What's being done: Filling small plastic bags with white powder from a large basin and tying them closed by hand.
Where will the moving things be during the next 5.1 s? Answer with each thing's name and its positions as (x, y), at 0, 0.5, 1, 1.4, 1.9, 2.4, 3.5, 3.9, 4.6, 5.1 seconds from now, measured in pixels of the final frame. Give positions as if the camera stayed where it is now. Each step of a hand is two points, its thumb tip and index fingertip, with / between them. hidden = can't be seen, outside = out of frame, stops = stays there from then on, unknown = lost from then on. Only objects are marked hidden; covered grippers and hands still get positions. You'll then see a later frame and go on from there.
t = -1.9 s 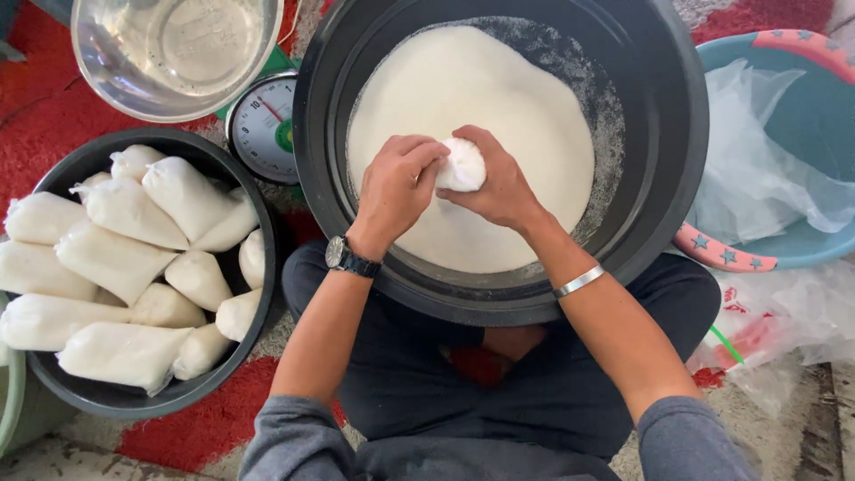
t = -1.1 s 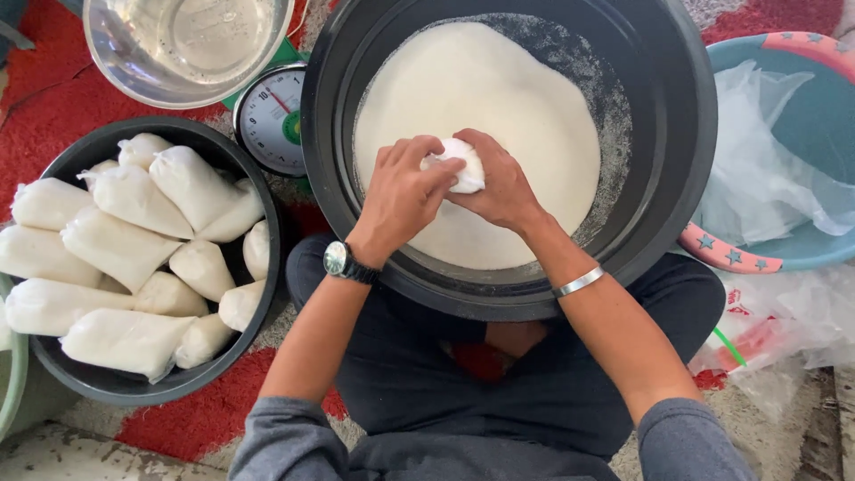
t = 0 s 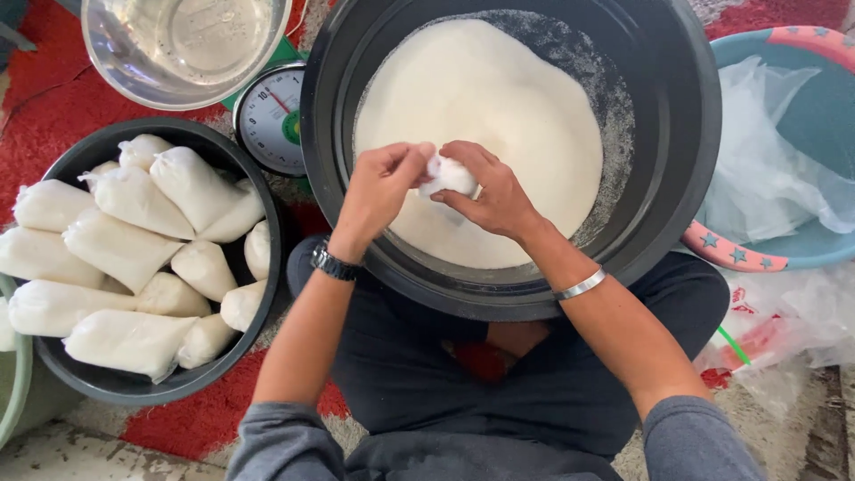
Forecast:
left hand: (432, 149)/(437, 165) (434, 180)/(435, 181) (426, 184)/(423, 185) (426, 194)/(426, 194) (433, 193)/(428, 176) (423, 191)/(421, 197) (411, 186)/(418, 182) (425, 191)/(435, 182) (417, 201)/(415, 197) (417, 191)/(422, 180)
right hand: (435, 195)/(440, 150) (437, 200)/(438, 158) (437, 202)/(435, 158) (438, 203)/(432, 162) stops

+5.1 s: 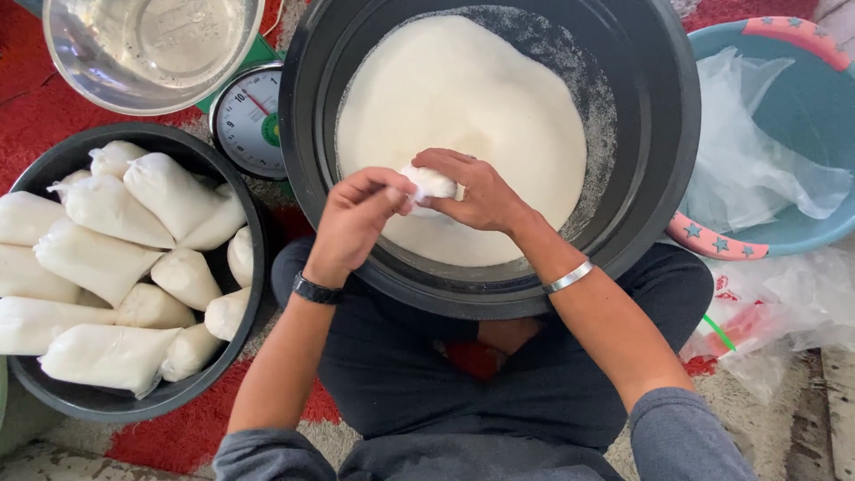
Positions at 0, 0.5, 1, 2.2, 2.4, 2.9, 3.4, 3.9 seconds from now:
small plastic bag of white powder: (430, 184) (427, 185) (462, 176) (458, 194) (458, 193) (469, 203) (496, 157) (499, 151)
left hand: (401, 192)/(406, 180) (413, 174)/(417, 170) (427, 162)/(436, 172) (445, 166)/(445, 165) (437, 165)/(430, 172) (472, 178)/(486, 171) (481, 137)/(471, 95) (430, 156)/(462, 159)
right hand: (424, 200)/(414, 166) (437, 180)/(437, 177) (495, 141)/(485, 140) (481, 164)/(484, 158) (491, 154)/(490, 157) (522, 147)/(535, 125) (498, 148)/(490, 131) (536, 95)/(523, 84)

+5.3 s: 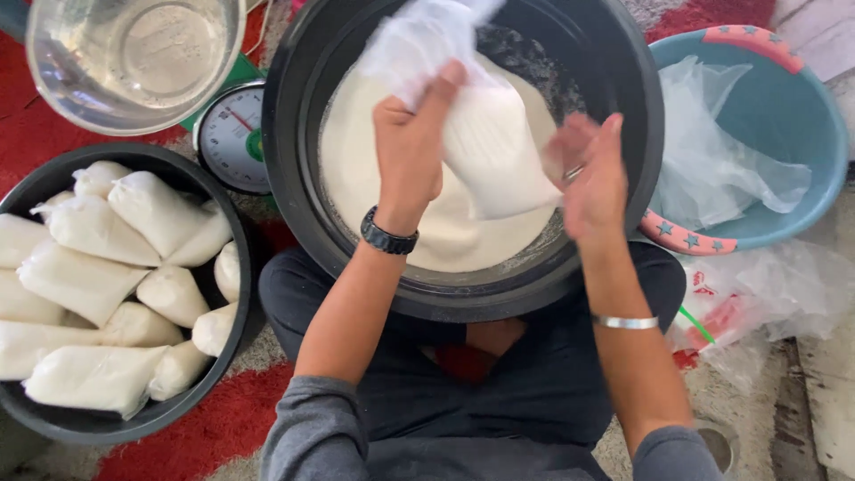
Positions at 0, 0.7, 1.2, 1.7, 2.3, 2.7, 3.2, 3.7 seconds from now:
small plastic bag of white powder: (484, 134) (528, 141) (530, 124) (501, 99) (494, 89) stops
left hand: (448, 78)/(462, 77) (448, 109)/(462, 110) (450, 112)/(478, 110) (452, 116)/(476, 119) (453, 114)/(448, 95) (445, 117)/(458, 115) stops
right hand: (622, 125)/(573, 121) (533, 161)/(571, 122) (551, 123)/(568, 89) (515, 84)/(519, 40) (508, 61)/(506, 16) (510, 48)/(503, 20) (513, 40)/(506, 12) (514, 33)/(509, 25)

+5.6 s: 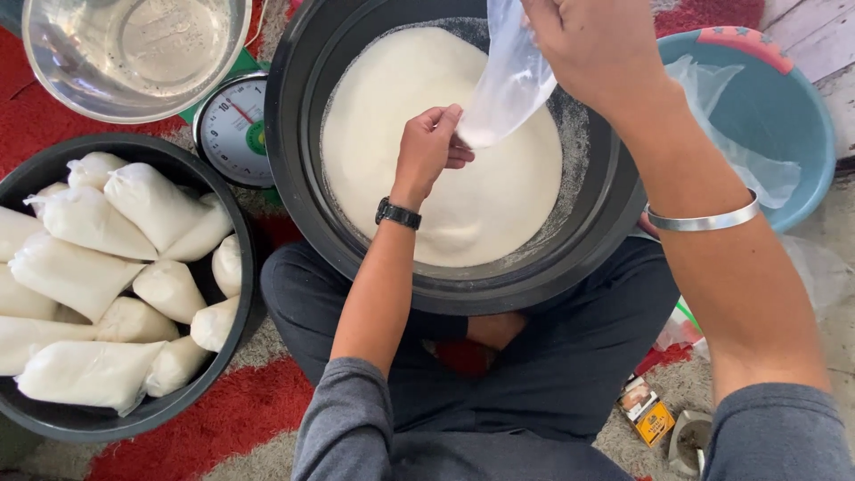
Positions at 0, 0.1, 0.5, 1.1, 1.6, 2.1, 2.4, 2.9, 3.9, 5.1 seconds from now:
small plastic bag of white powder: (508, 80) (509, 80) (512, 102) (500, 130) (507, 92) (518, 78) (529, 74) (525, 81) (806, 68) hidden
left hand: (455, 109)/(467, 122) (455, 113)/(457, 129) (489, 136)/(493, 104) (473, 129)/(482, 113) (475, 128)/(461, 134) (467, 140)/(456, 129) (469, 142)/(470, 122) (480, 144)/(473, 109) (502, 136)/(501, 130) (256, 124)/(231, 92)
right hand: outside/(533, 2) outside (492, 40)/(490, 13) (478, 81)/(494, 47) (542, 28)/(557, 30) (585, 27)/(560, 6) (592, 20)/(582, 9) (561, 57)/outside (785, 95)/(836, 66) unknown

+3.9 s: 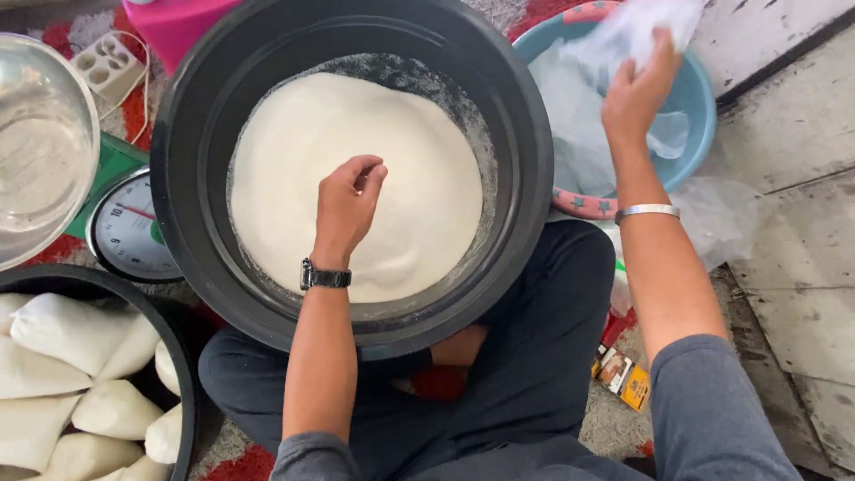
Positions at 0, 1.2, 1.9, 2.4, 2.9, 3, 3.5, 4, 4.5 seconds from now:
small plastic bag of white powder: (33, 370) (33, 370) outside outside (261, 178) (318, 149) (356, 133) stops
left hand: (382, 169)/(381, 163) (130, 230)/(89, 209) (29, 319)/outside outside (282, 207)/(228, 153) (328, 182)/(292, 125) (336, 142)/(325, 122) (299, 133)/(316, 138) (325, 151)/(325, 135)

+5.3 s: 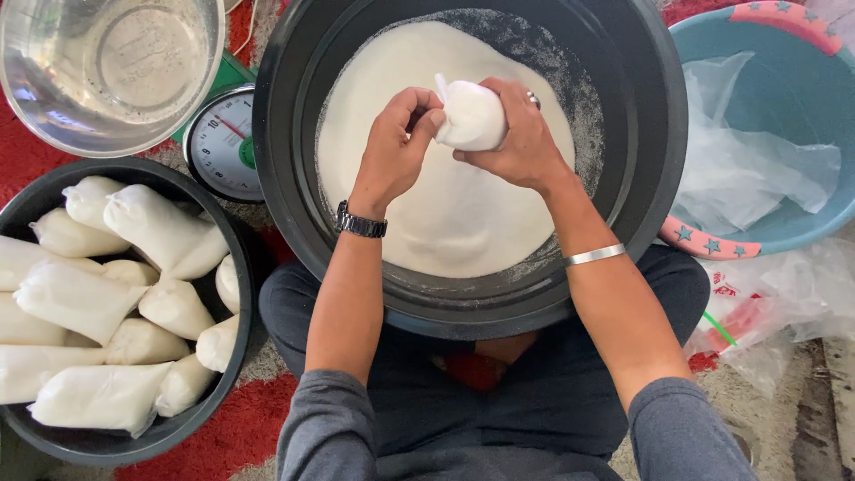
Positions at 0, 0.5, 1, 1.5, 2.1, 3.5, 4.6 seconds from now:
small plastic bag of white powder: (470, 116) (468, 123) (464, 121) (461, 130) (460, 149) (469, 155) (470, 164)
left hand: (437, 118)/(441, 113) (446, 131)/(446, 123) (455, 133)/(451, 102) (441, 118)/(449, 108) (457, 133)/(461, 122) (456, 130)/(464, 123) (463, 145)/(458, 132)
right hand: (462, 157)/(479, 88) (464, 162)/(473, 97) (453, 158)/(468, 101) (463, 128)/(467, 104) (468, 121)/(464, 112) (478, 124)/(474, 122) (468, 126)/(472, 131)

